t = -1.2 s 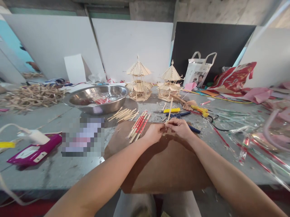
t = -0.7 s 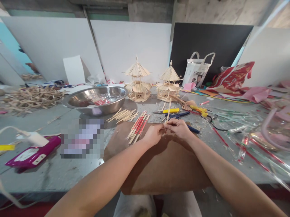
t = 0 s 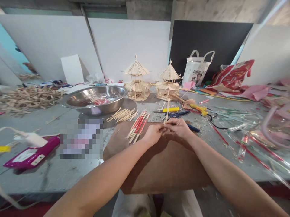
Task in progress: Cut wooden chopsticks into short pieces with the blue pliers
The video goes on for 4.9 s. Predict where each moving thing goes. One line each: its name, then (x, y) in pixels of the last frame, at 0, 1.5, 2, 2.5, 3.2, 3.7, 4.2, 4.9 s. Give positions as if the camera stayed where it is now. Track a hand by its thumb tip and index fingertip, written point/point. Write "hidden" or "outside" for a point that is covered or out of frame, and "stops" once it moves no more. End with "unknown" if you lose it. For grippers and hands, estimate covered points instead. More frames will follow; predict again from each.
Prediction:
long wooden chopstick: (168, 112) (176, 106) (173, 97) (172, 92) stops
left hand: (166, 129)/(167, 132) (166, 128)/(166, 124) (169, 135)/(171, 132) (169, 137)/(170, 138) stops
right hand: (165, 126)/(165, 128) (170, 112)/(170, 113) unknown

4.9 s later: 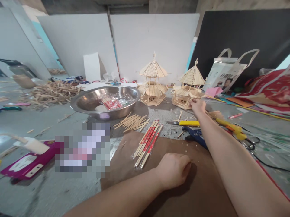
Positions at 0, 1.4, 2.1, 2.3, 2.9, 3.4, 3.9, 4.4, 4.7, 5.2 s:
long wooden chopstick: (192, 99) (190, 128) (188, 127) (189, 126) (188, 126) (188, 126) (187, 126) (187, 126) (187, 125) (195, 131)
left hand: (190, 167)/(190, 167) (183, 153)/(181, 156) (185, 154)/(183, 157) (185, 153)/(183, 156) (182, 151)/(181, 156) (183, 152)/(181, 157) (181, 151)/(180, 157) (181, 152)/(181, 156) (182, 151)/(181, 156) (186, 153)/(181, 160)
right hand: (190, 101)/(190, 104) (184, 149)/(183, 151) (182, 151)/(181, 152) (183, 149)/(181, 151) (183, 149)/(180, 151) (183, 149)/(180, 151) (182, 149)/(178, 150) (182, 150)/(178, 150) (182, 149)/(180, 149) (200, 133)/(199, 127)

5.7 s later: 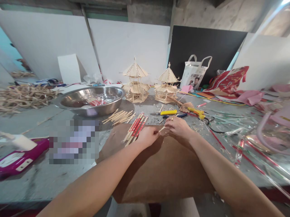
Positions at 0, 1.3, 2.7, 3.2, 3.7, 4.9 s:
long wooden chopstick: (165, 125) (166, 135) (171, 131) stops
left hand: (160, 133)/(157, 137) (161, 137)/(159, 143) stops
right hand: (166, 127)/(165, 128) (165, 103)/(165, 103) (169, 107)/(165, 105) (163, 107)/(162, 106) (165, 106)/(163, 106) unknown

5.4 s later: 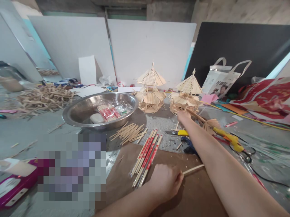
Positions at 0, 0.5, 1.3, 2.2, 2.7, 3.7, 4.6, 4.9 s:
short wooden stick piece: hidden hidden (179, 108) (185, 118) (184, 117) stops

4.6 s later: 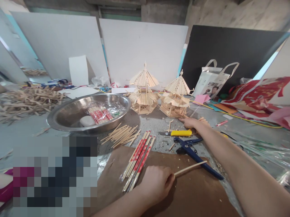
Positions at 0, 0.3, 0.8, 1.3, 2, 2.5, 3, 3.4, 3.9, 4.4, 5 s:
long wooden chopstick: (190, 168) (190, 168) (190, 168) (190, 168) (190, 168) (190, 169) (190, 169) (189, 164) (187, 150) (141, 131) (143, 135)
short wooden stick piece: (176, 118) (176, 118) (176, 118) (177, 117) (179, 116) hidden hidden hidden (243, 136) (176, 166) (177, 163)
left hand: (174, 176)/(170, 182) (174, 176)/(170, 182) (174, 176)/(170, 181) (174, 176)/(170, 181) (174, 176)/(169, 181) (174, 176)/(170, 181) (174, 177)/(172, 182) (173, 173)/(170, 175) (167, 160)/(165, 158) (140, 134)/(139, 125) (165, 160)/(164, 157)

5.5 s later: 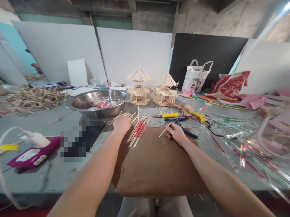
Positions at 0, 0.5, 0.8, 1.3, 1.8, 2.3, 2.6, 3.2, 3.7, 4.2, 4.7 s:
short wooden stick piece: (165, 130) (165, 130) (165, 130) (166, 128) (164, 131) (163, 134) (164, 133) (168, 136) (167, 137) (167, 134) (168, 135)
short wooden stick piece: hidden hidden (133, 113) (162, 126) (163, 130) (163, 131) (162, 131) (158, 133) stops
left hand: (129, 122)/(128, 121) (125, 123)/(126, 121) (130, 118)/(130, 118) (160, 132)/(159, 133) (164, 137)/(161, 140) (164, 140)/(161, 143) (163, 139)/(160, 142) (153, 138)/(158, 138) (153, 138)/(155, 139) (157, 137)/(156, 137) (158, 137)/(155, 135)
right hand: (166, 127)/(166, 129) (166, 127)/(167, 129) (166, 127)/(167, 128) (166, 127)/(165, 128) (165, 128)/(164, 131) (164, 130)/(164, 131) (165, 128)/(165, 128) (166, 132)/(164, 124) (165, 134)/(165, 134) (165, 131)/(164, 132) (188, 118)/(187, 116)

